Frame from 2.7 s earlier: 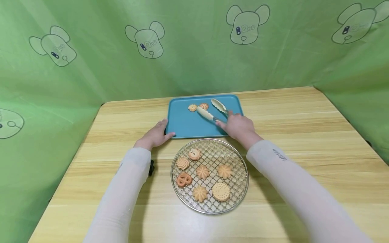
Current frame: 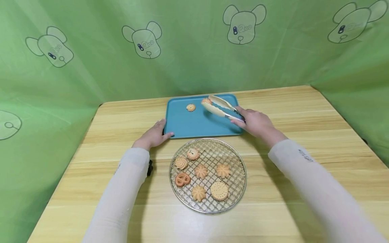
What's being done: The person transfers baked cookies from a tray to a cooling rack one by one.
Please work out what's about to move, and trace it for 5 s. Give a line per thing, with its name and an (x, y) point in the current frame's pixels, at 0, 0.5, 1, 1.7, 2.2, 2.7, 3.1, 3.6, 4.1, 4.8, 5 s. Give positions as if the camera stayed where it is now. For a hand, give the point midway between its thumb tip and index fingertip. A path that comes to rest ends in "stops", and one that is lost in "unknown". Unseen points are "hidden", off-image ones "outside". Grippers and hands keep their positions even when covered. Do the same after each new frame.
metal tongs with cream tips: (230, 113) (235, 121) (236, 132) (239, 143) (238, 147) (238, 148) (239, 146) (237, 142) (228, 135) (214, 120) (213, 117)
orange flower-shaped cookie: (207, 101) (208, 112) (208, 128) (209, 145) (209, 152) (209, 154) stops
right hand: (242, 113) (248, 121) (251, 132) (253, 142) (252, 146) (251, 147) (252, 146) (249, 141) (240, 134) (227, 119) (226, 115)

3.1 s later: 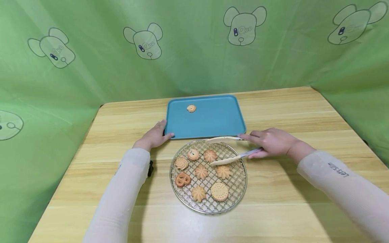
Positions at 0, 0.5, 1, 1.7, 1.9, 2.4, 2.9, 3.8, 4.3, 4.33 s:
metal tongs with cream tips: (239, 147) (237, 143) (229, 136) (214, 121) (214, 118) (210, 115) (208, 115) stops
right hand: (253, 146) (250, 142) (240, 135) (228, 120) (226, 116) (221, 114) (218, 115) stops

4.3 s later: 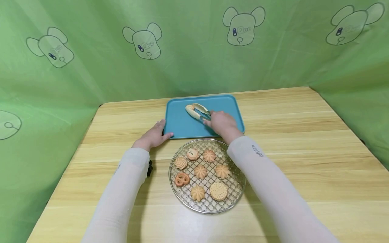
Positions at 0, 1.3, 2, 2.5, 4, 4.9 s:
metal tongs with cream tips: (205, 116) (221, 117) (235, 124) (243, 132) (256, 148) (258, 148)
round smiley-face cookie: (190, 107) (197, 108) (206, 118) (212, 129) (223, 152) (226, 156)
right hand: (216, 117) (236, 118) (249, 125) (258, 132) (271, 147) (273, 147)

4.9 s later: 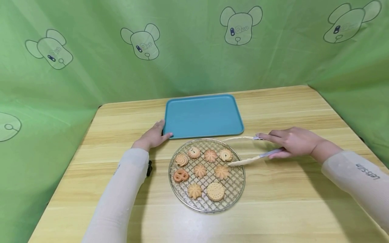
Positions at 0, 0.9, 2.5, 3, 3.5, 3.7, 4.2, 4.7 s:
metal tongs with cream tips: (257, 147) (255, 136) (257, 112) (259, 110) (265, 111) (265, 112) (266, 115) hidden
right hand: (272, 146) (269, 137) (268, 110) (270, 109) (277, 111) (277, 113) (277, 117) unknown

